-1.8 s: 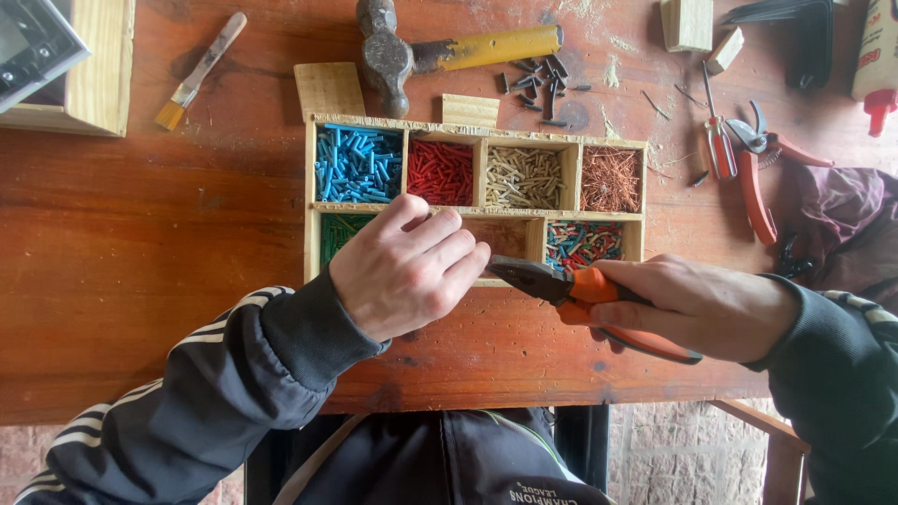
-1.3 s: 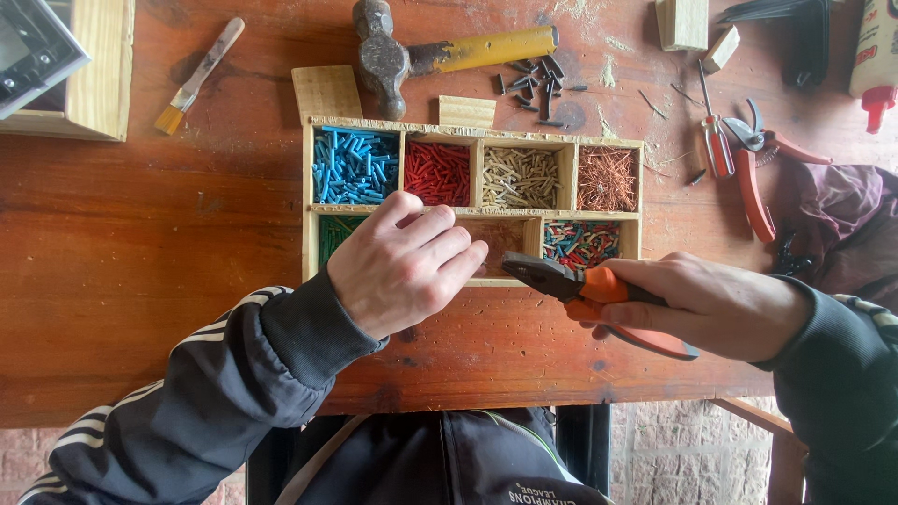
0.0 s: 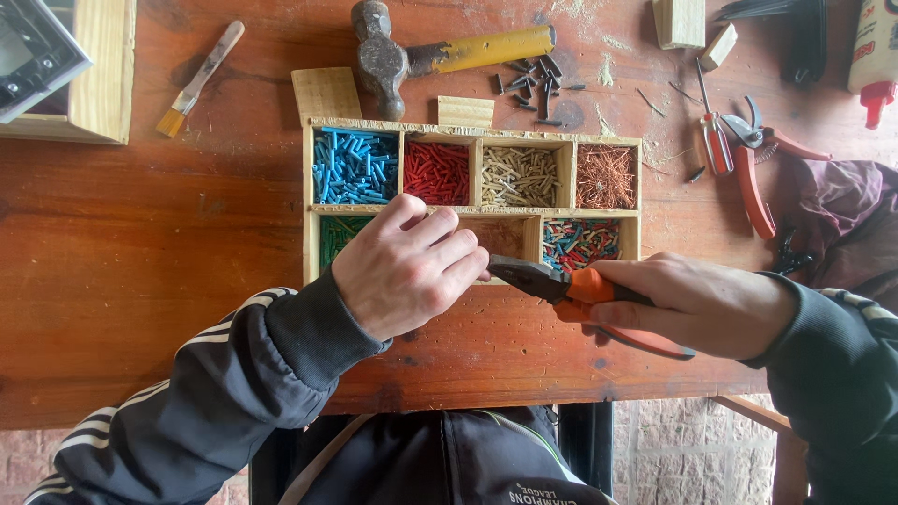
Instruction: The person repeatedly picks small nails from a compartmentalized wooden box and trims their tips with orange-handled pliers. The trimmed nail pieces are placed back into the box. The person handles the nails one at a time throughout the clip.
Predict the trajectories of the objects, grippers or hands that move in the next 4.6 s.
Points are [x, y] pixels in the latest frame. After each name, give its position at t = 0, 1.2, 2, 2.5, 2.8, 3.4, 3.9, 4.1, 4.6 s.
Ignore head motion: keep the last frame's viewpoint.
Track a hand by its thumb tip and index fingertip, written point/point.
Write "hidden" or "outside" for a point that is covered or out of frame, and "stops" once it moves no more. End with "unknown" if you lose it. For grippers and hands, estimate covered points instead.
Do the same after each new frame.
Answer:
orange-handled combination pliers: [584, 295] [700, 274] [687, 271] stops
left hand: [490, 245]/[459, 263] [483, 247]/[470, 244] [482, 250]/[469, 243] [486, 250]/[476, 236] [473, 232]/[480, 230] [465, 220]/[452, 246] [465, 232]/[454, 258] [466, 231]/[455, 254] [489, 244]/[470, 241]
right hand: [594, 314]/[578, 318] [694, 305]/[665, 287] [665, 299]/[708, 259] [679, 254]/[685, 240] [508, 242]/[507, 242] [488, 249]/[491, 251] [498, 247]/[493, 259] [505, 246]/[502, 258] [497, 243]/[502, 247]

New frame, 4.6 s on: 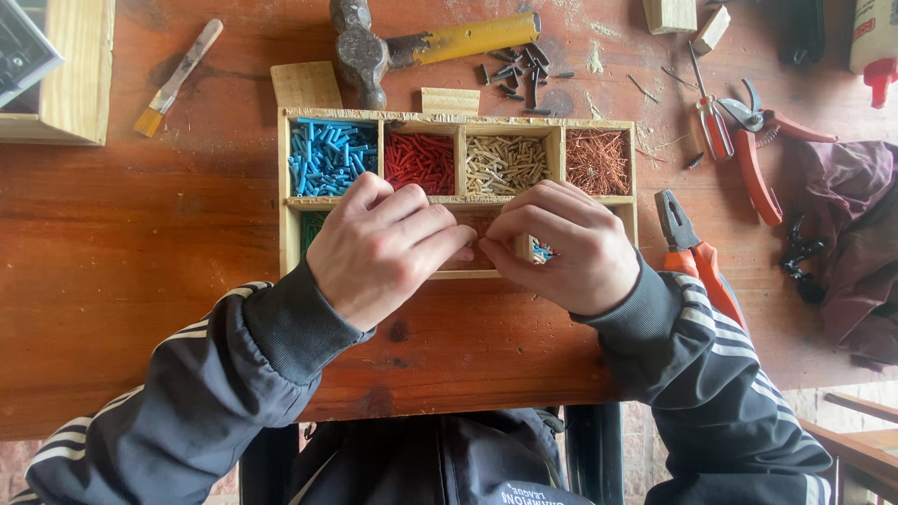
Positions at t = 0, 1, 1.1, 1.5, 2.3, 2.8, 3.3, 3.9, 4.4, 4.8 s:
small cream nail-like wire piece: hidden [475, 249] [471, 247] [473, 246] [486, 259] [483, 255] [472, 269] [480, 249] [485, 247] [474, 256]
left hand: [477, 234]/[458, 232] [451, 228]/[472, 230] [448, 227]/[469, 232] [454, 234]/[471, 234] [487, 251]/[478, 240] [467, 237]/[471, 244] [452, 249]/[464, 253] [464, 249]/[460, 247] [479, 242]/[474, 239] [465, 254]/[463, 257]
right hand: [485, 232]/[490, 235] [479, 245]/[493, 245] [478, 247]/[481, 239] [479, 247]/[482, 246] [497, 260]/[491, 253] [489, 260]/[493, 251] [477, 265]/[485, 260] [492, 263]/[490, 251] [495, 253]/[485, 247] [492, 264]/[492, 261]

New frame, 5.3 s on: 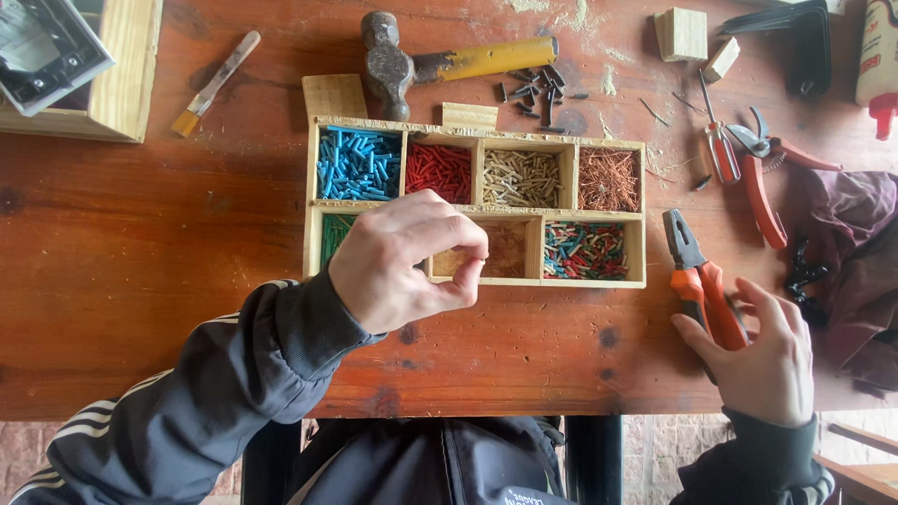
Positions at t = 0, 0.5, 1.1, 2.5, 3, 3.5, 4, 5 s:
orange-handled combination pliers: [697, 279] [737, 279] [587, 298] [570, 293] [578, 292] [560, 291] [569, 292] [699, 278]
small cream nail-like wire piece: [484, 261] [488, 260] [493, 258] [486, 254] [487, 256] [484, 250] [492, 253] [458, 224]
left hand: [470, 253]/[475, 259] [475, 252]/[474, 263] [482, 255]/[477, 255] [474, 252]/[469, 252] [474, 250]/[469, 253] [473, 250]/[470, 249] [481, 246]/[476, 250] [454, 226]/[458, 224]
right hand: [682, 319]/[738, 282] [718, 301]/[739, 274] [595, 336]/[580, 261] [578, 332]/[560, 260] [585, 330]/[568, 259] [575, 326]/[556, 266] [579, 326]/[561, 270] [676, 292]/[710, 262]

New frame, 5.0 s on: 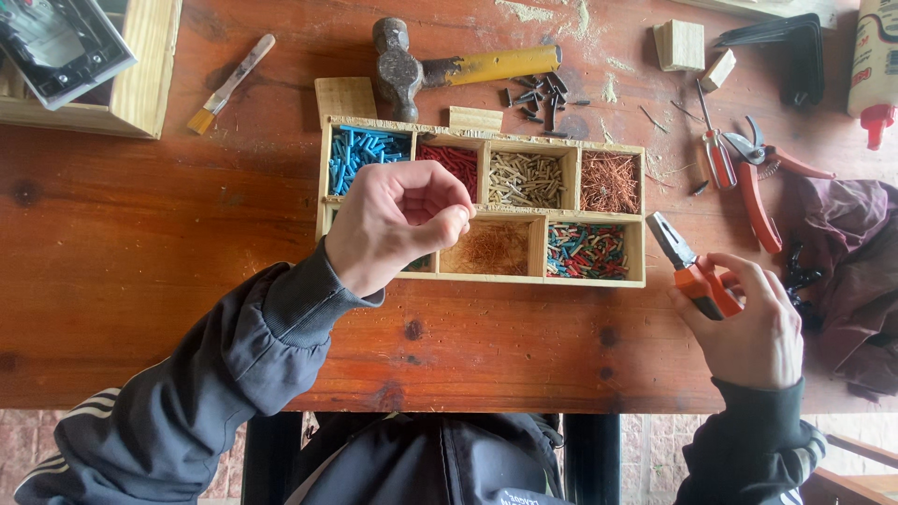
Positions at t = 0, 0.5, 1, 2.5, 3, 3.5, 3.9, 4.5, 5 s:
orange-handled combination pliers: [697, 278] [714, 278] [617, 339] [553, 311] stops
small cream nail-like wire piece: [467, 219] [472, 228] [478, 240] stops
left hand: [463, 220]/[466, 219] [463, 228]/[469, 225] [465, 239]/[471, 229] [466, 244]/[465, 243] [465, 246]/[461, 245] [468, 244]/[466, 248] [468, 245]/[468, 249] [464, 241]/[464, 236] [463, 241]/[466, 235]
right hand: [676, 292]/[708, 263] [698, 300]/[712, 268] [618, 355]/[597, 338] [548, 331]/[535, 338] [552, 330]/[535, 339] [557, 334]/[540, 330] [561, 333]/[549, 331] stops

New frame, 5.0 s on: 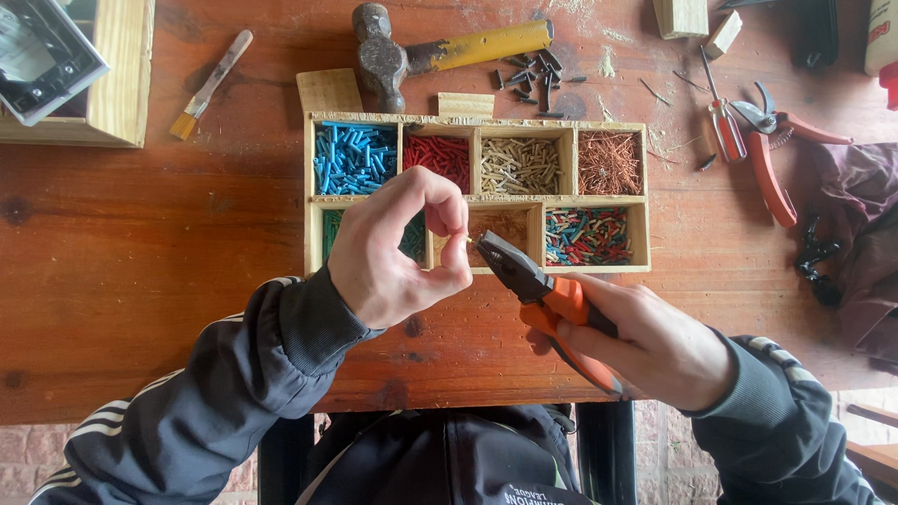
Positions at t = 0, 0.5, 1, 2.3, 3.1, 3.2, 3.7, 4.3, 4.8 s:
orange-handled combination pliers: [556, 303] [549, 303] [550, 303] [553, 303] [553, 305] [555, 305] [554, 304] [665, 303] [733, 283]
left hand: [450, 239]/[451, 234] [451, 240]/[452, 235] [452, 240]/[451, 238] [450, 242]/[448, 242] [451, 242]/[447, 243] [450, 242]/[446, 243] [451, 243]/[444, 242] [444, 237]/[470, 239] [417, 241]/[425, 251]
right hand: [563, 323]/[550, 328] [550, 322]/[537, 331] [555, 327]/[545, 331] [557, 327]/[544, 331] [558, 331]/[535, 319] [558, 332]/[539, 322] [560, 328]/[539, 319] [660, 337]/[634, 298] [724, 305]/[736, 265]

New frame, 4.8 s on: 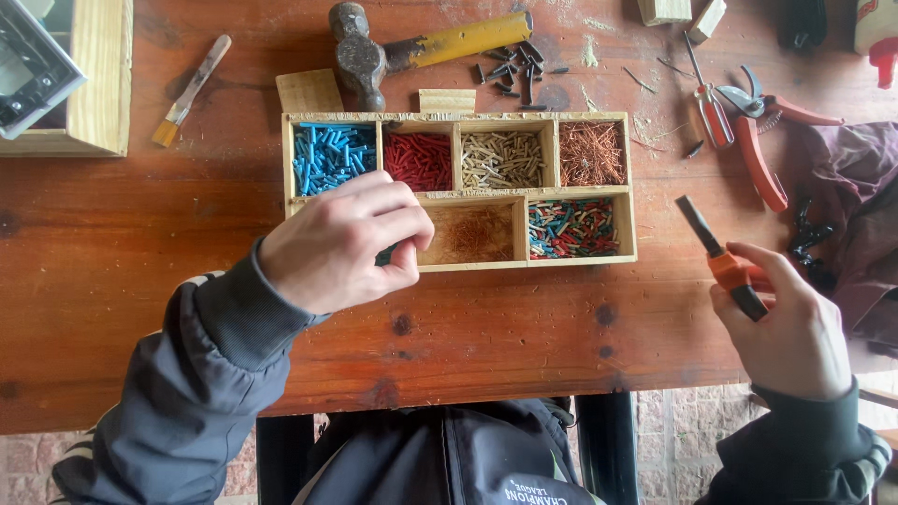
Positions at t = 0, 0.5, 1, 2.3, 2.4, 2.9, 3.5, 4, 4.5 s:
orange-handled combination pliers: [727, 268] [715, 272] [703, 272] [689, 263] stops
small cream nail-like wire piece: hidden hidden hidden [455, 237] [455, 238] [469, 235] [465, 238] [463, 240] [470, 251]
left hand: [404, 237]/[412, 246] [404, 230]/[412, 241] [404, 235]/[422, 237] [445, 244]/[432, 221] [445, 242]/[432, 222] [460, 241]/[454, 224] [460, 247]/[443, 221] [452, 247]/[435, 226] [461, 259]/[448, 242]
right hand: [720, 291]/[731, 250] [701, 294]/[716, 253] [691, 303]/[715, 253] [464, 253]/[461, 240] [466, 255]/[462, 240] [473, 234]/[478, 232] [480, 238]/[472, 232] [488, 234]/[484, 234] [478, 240]/[475, 242]

